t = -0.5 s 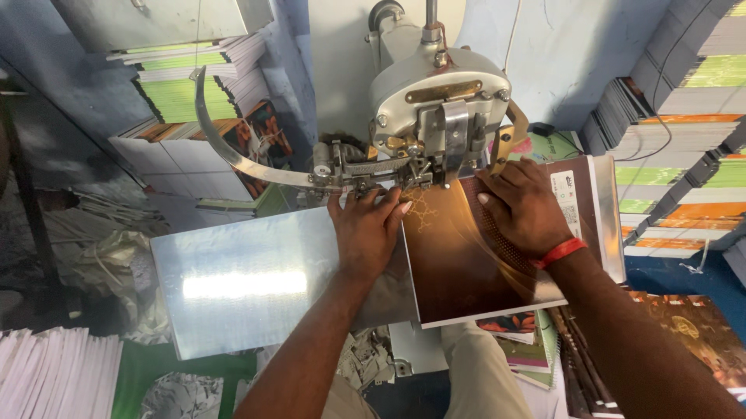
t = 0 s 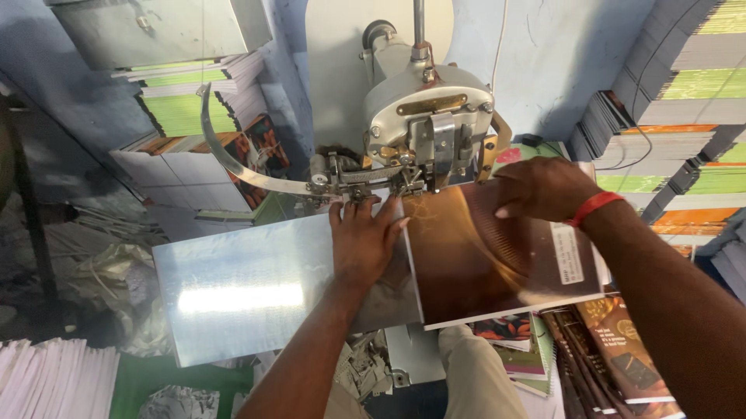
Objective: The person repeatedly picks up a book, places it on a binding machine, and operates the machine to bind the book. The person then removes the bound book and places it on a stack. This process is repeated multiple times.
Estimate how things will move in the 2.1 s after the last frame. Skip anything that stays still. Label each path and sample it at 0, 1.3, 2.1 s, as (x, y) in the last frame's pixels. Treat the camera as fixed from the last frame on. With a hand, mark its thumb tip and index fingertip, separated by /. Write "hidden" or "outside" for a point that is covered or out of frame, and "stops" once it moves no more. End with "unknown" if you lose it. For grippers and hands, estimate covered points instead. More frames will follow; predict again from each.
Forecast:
brown glossy-covered book: (504, 250) outside (684, 356)
right hand: (502, 215)/(501, 178) (686, 331)/(681, 323) (511, 202)/(514, 182)

